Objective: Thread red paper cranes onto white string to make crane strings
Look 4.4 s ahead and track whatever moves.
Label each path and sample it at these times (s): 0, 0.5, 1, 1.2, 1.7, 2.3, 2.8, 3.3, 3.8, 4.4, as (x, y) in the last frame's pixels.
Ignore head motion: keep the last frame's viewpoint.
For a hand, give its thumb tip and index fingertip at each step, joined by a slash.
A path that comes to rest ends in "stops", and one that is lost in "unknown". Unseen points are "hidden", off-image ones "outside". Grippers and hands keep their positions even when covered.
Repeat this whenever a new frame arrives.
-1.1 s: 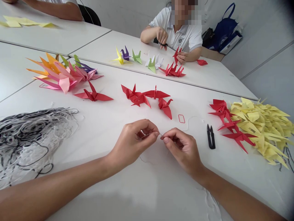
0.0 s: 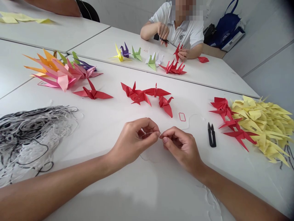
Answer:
right hand: (164, 138)/(164, 143) (168, 134)/(166, 138) (163, 138)/(159, 140) (166, 136)/(164, 140) (161, 142)/(163, 143) stops

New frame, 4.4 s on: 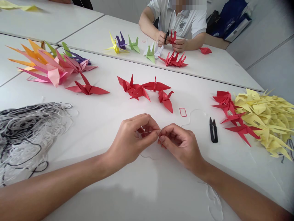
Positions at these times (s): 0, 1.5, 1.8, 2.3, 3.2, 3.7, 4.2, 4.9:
black thread snips: (214, 131) (214, 131) (214, 131) (214, 131) (214, 131) (214, 131) (214, 131) (220, 131)
sewing needle: (159, 136) (164, 131) (166, 132) (165, 136) (164, 137) (164, 136) hidden hidden
piece of white string: (144, 156) (143, 156) (144, 155) (145, 157) (145, 157) (145, 157) (145, 154) (171, 139)
left hand: (154, 131)/(157, 136) (157, 130)/(158, 136) (161, 131)/(160, 137) (164, 136)/(162, 143) (161, 135)/(160, 142) (162, 134)/(160, 141) (160, 131)/(161, 137) (158, 132)/(159, 139)
right hand: (161, 138)/(161, 140) (166, 133)/(166, 135) (167, 134)/(166, 130) (168, 136)/(169, 142) (167, 138)/(167, 142) (167, 138)/(167, 140) (180, 129)/(178, 129) (216, 132)/(222, 127)

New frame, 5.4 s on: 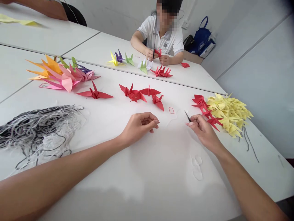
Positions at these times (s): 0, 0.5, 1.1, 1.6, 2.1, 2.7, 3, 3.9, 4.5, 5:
black thread snips: (191, 120) (161, 121) (163, 124) (163, 124) (164, 125) (165, 124) (165, 124) (165, 124) (175, 119) (199, 150)
piece of white string: (165, 125) (153, 127) (148, 138) (148, 138) (148, 138) (148, 138) (148, 138) (148, 138) (155, 128) (164, 126)
right hand: (189, 123)/(191, 123) (162, 124)/(161, 123) (162, 128)/(164, 127) (162, 128)/(165, 127) (163, 127)/(167, 127) (163, 127)/(166, 126) (163, 127)/(167, 126) (163, 126)/(168, 127) (174, 124)/(176, 122) (201, 153)/(201, 151)

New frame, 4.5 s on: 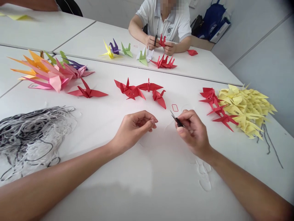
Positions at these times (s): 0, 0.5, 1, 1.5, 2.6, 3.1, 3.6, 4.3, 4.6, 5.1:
black thread snips: (178, 122) (207, 156) (198, 134) (197, 132) stops
piece of white string: (154, 132) (165, 129) (165, 131) (155, 126) (147, 142) stops
left hand: (154, 121)/(156, 125) (158, 125)/(157, 126) (159, 128)/(158, 131) (155, 127)/(156, 130) (154, 125)/(154, 129) stops
right hand: (177, 128)/(180, 125) (210, 159)/(209, 157) (197, 135)/(198, 132) (161, 122)/(161, 128) (159, 127)/(161, 130) stops

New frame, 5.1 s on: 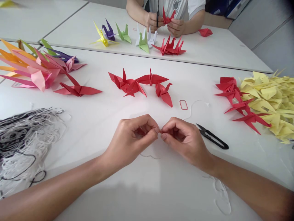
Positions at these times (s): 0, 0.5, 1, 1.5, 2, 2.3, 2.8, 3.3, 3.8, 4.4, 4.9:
piece of white string: (147, 156) (146, 156) (147, 156) (147, 156) (145, 136) (144, 133) (144, 133) (143, 133) (146, 134) (157, 131) (158, 131)
left hand: (154, 131)/(156, 137) (155, 130)/(156, 137) (156, 129)/(158, 135) (158, 131)/(160, 127) (155, 130)/(156, 129) (153, 129)/(156, 124) (153, 126)/(154, 127) (152, 126)/(154, 130) (153, 127)/(156, 124) (156, 129)/(156, 132) (154, 130)/(157, 136)

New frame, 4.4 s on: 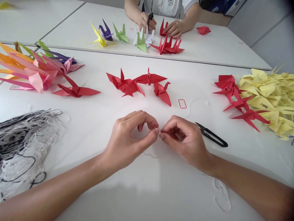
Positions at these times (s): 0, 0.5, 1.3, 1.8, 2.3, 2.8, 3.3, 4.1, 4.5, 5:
sewing needle: (160, 130) (160, 130) (161, 128) (161, 127) (164, 126) (161, 128) (179, 137) (162, 136) (150, 136) (159, 123)
piece of white string: (155, 131) (156, 131) (157, 128) (157, 130) (157, 129) (150, 127) (162, 136) (152, 142) (146, 146) (156, 128)
left hand: (154, 128)/(155, 132) (153, 129)/(155, 135) (149, 129)/(151, 136) (149, 126)/(149, 136) (151, 123)/(152, 133) (136, 123)/(134, 137) (141, 136)/(144, 147) (150, 143)/(152, 152) (146, 127)/(146, 134) (148, 127)/(152, 134)
right hand: (161, 134)/(167, 139) (160, 135)/(166, 140) (160, 133)/(167, 138) (160, 132)/(168, 137) (164, 128)/(168, 133) (166, 133)/(170, 140) (189, 143)/(187, 143) (147, 146)/(154, 139) (161, 138)/(153, 141) (166, 121)/(161, 126)

